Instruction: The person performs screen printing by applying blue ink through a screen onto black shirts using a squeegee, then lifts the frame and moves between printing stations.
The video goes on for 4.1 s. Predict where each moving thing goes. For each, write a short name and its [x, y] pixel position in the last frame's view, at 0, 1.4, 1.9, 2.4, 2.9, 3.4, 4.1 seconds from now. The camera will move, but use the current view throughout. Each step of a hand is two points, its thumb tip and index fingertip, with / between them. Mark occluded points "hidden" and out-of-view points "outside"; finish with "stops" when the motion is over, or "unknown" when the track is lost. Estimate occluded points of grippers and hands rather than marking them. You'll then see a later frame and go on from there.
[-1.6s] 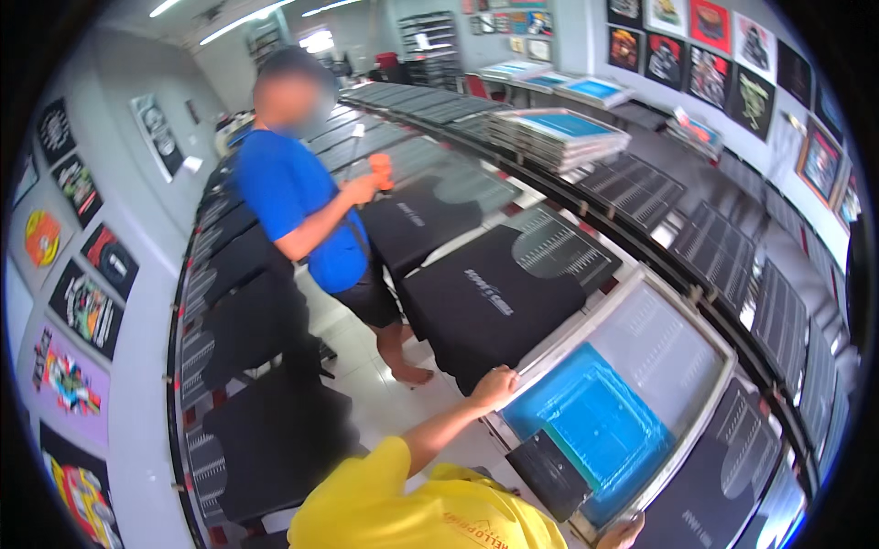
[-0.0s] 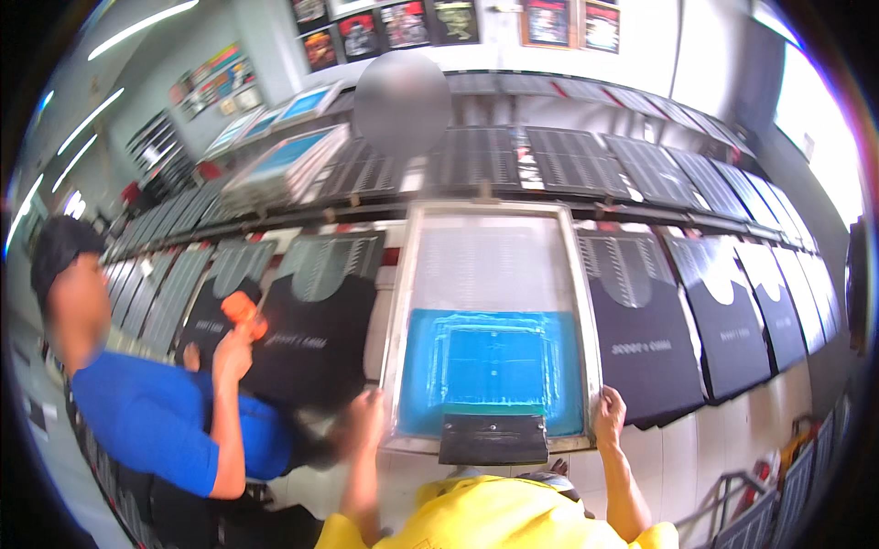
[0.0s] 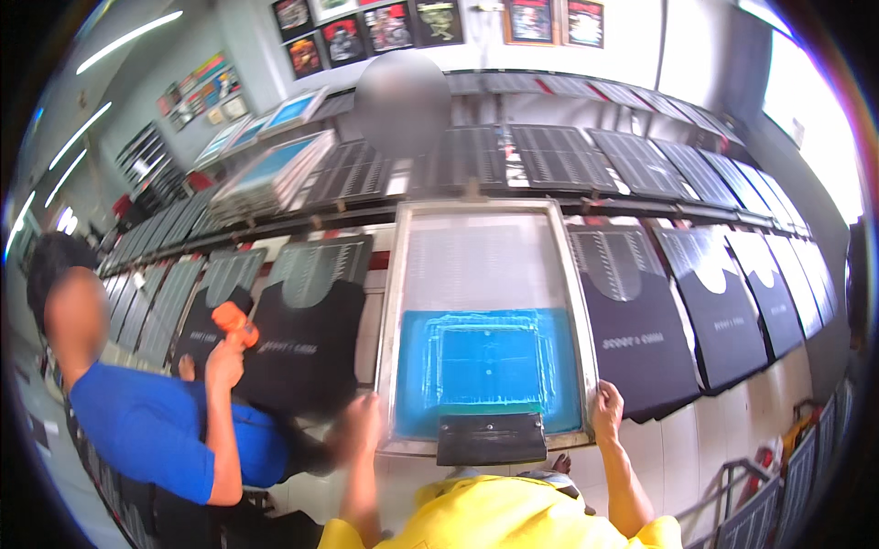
metal screen printing frame with blue mesh: [485, 323] [505, 318] stops
black squeegee with green blade: [492, 435] [504, 430] [501, 430] [499, 432] [497, 428] [497, 427] [505, 365]
left hand: [372, 394]/[376, 399] [399, 386]/[398, 390] [396, 388]/[398, 396] [396, 387]/[396, 392] [391, 387]/[389, 387] [471, 474]/[467, 477] [495, 449]/[495, 471]
right hand: [600, 391]/[597, 383] [616, 396]/[615, 386] [611, 398]/[609, 389] [606, 399]/[605, 390] [609, 390]/[612, 377] [529, 459]/[523, 432] [534, 376]/[531, 360]

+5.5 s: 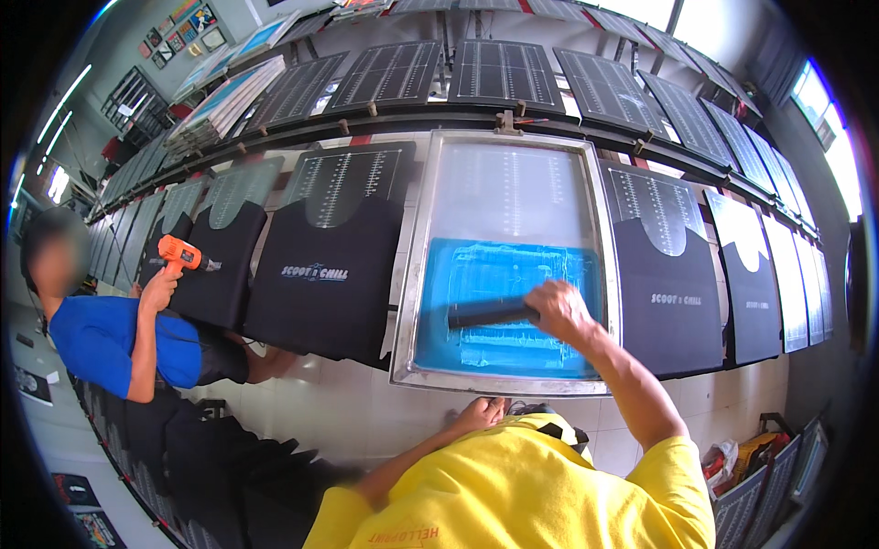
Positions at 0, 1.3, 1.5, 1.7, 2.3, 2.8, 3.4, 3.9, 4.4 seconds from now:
black squeegee with green blade: [500, 313] [511, 369] [511, 368] [511, 368] [507, 370] [510, 369] [515, 351] [519, 350] [513, 307]
left hand: [503, 396]/[496, 420] [502, 401]/[502, 411] [489, 415]/[488, 416] [434, 375]/[442, 374] [390, 341]/[388, 341] [395, 345]/[388, 337] [469, 357]/[477, 348] [470, 350]/[481, 336] [461, 308]/[475, 294]
right hand: [532, 314]/[532, 305] [527, 409]/[536, 370] [558, 376]/[569, 351] [618, 348]/[625, 334] [612, 348]/[614, 340] [602, 356]/[613, 340] [558, 371]/[559, 347] [566, 360]/[559, 345] [560, 315]/[555, 308]

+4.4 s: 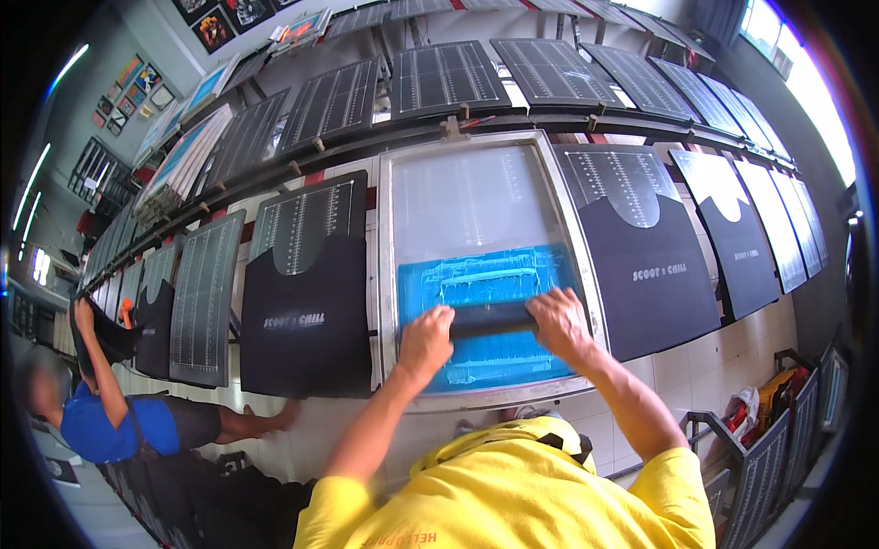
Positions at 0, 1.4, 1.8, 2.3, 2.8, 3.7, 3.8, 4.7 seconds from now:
black squeegee with green blade: [490, 320] [499, 334] [492, 318] [494, 330] [496, 352] [481, 287] [485, 294] [494, 271]
left hand: [439, 332]/[450, 315] [455, 342]/[461, 329] [443, 327]/[453, 313] [446, 337]/[455, 323] [447, 362]/[457, 347] [452, 302]/[454, 272] [465, 307]/[458, 262] [494, 409]/[492, 429]
right hand: [541, 318]/[534, 312] [550, 330]/[541, 320] [543, 313]/[535, 305] [544, 326]/[536, 320] [549, 349]/[539, 339] [515, 294]/[514, 277] [521, 302]/[520, 286] [528, 273]/[527, 265]

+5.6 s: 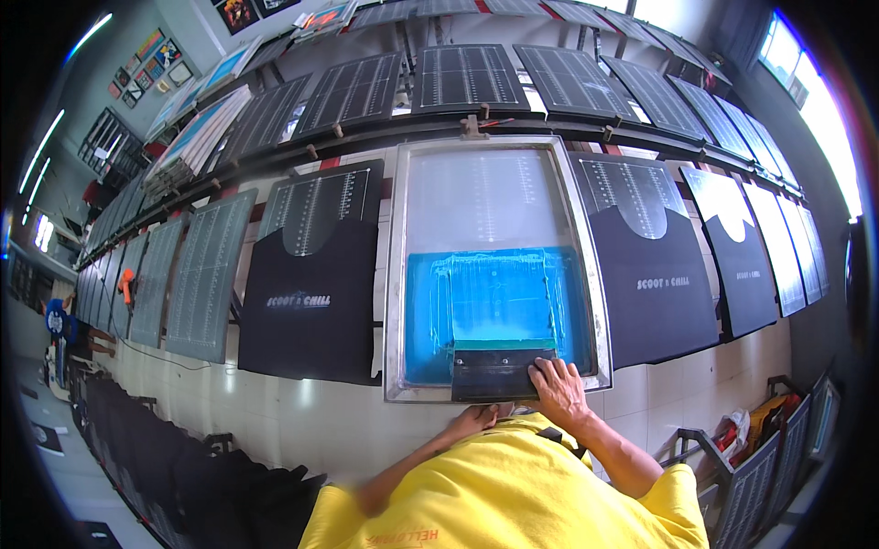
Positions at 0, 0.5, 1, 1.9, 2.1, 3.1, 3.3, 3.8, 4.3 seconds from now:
black squeegee with green blade: [501, 373] [505, 374] [502, 374] [502, 374] [503, 370] [503, 284] [497, 359] [493, 285] [504, 383]
left hand: [497, 405]/[490, 421] [468, 427]/[467, 432] [381, 356]/[379, 350] [448, 393]/[446, 366] [459, 394]/[472, 360] [452, 294]/[463, 280] [446, 364]/[459, 344] [446, 290]/[455, 281] [463, 390]/[470, 373]
right hand: [526, 403]/[532, 368] [575, 356]/[585, 337] [605, 333]/[605, 327] [555, 393]/[556, 357] [549, 394]/[541, 355] [543, 289]/[541, 279] [545, 360]/[538, 346] [537, 288]/[532, 284] [555, 390]/[546, 373]

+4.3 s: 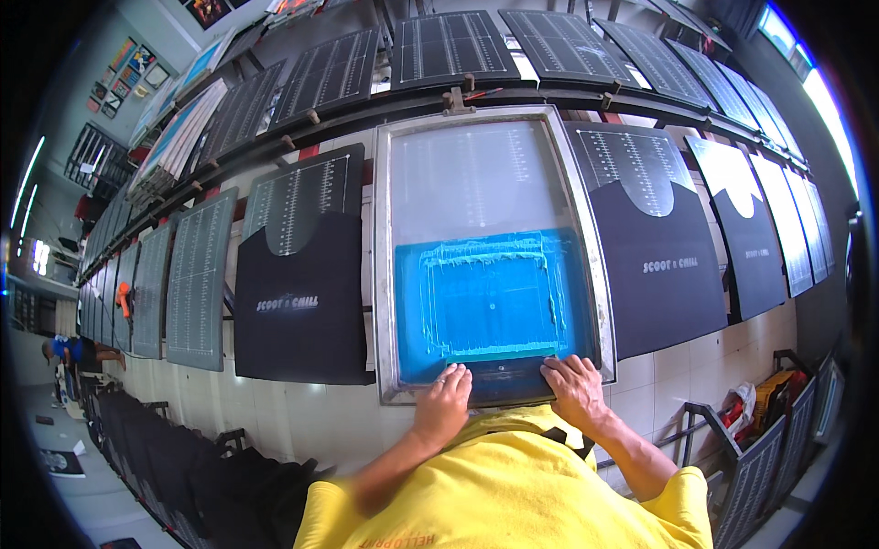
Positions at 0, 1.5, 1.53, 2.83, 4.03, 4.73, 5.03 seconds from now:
metal screen printing frame with blue mesh: [485, 244] [485, 244] [485, 244] [485, 241] [646, 237] [642, 226] [638, 226]
black squeegee with green blade: [503, 380] [497, 373] [497, 373] [491, 372] [662, 354] [661, 340] [659, 339]
left hand: [460, 388]/[467, 370] [462, 403]/[453, 366] [458, 397]/[445, 362] [364, 342]/[366, 348] [563, 336]/[558, 337] [568, 323]/[562, 326] [568, 325]/[562, 329]
right hand: [557, 384]/[547, 368] [552, 379]/[560, 349] [567, 365]/[573, 339] [604, 323]/[603, 317] [722, 309]/[719, 302] [718, 294]/[716, 289] [716, 295]/[713, 289]

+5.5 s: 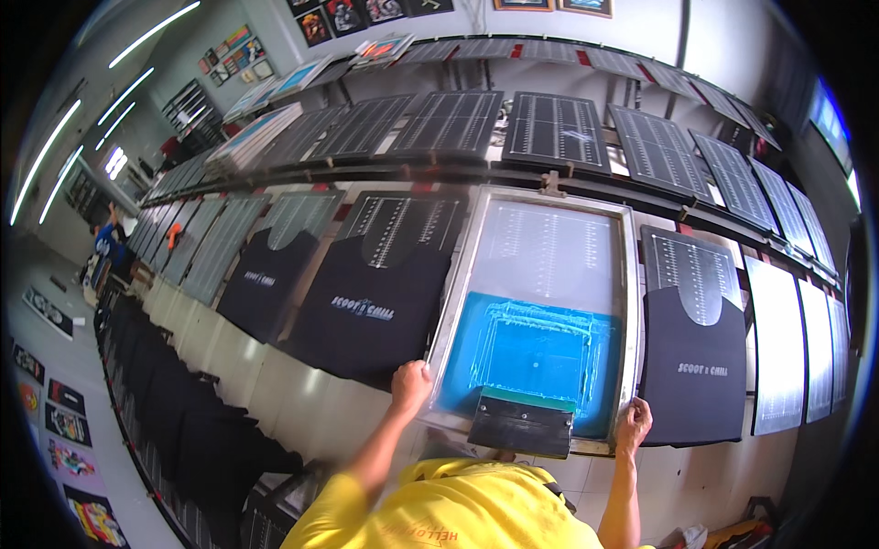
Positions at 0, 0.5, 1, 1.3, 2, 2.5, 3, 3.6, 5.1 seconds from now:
black squeegee with green blade: [523, 423] [524, 423] [525, 421] [532, 409] [541, 374] [542, 321] [538, 387] [537, 401] [519, 395]
left hand: [425, 369]/[423, 373] [461, 419]/[455, 425] [506, 448]/[501, 460] [516, 442]/[517, 457] [519, 445]/[510, 466] [518, 446]/[506, 467] [516, 446]/[503, 468] [516, 448]/[504, 466] [510, 440]/[503, 457]
right hand: [632, 406]/[632, 399] [627, 406]/[632, 392] [552, 459]/[550, 426] [563, 435]/[560, 405] [572, 391]/[573, 371] [570, 334]/[571, 323] [570, 390]/[571, 378] [567, 416]/[568, 398] [548, 417]/[551, 400]

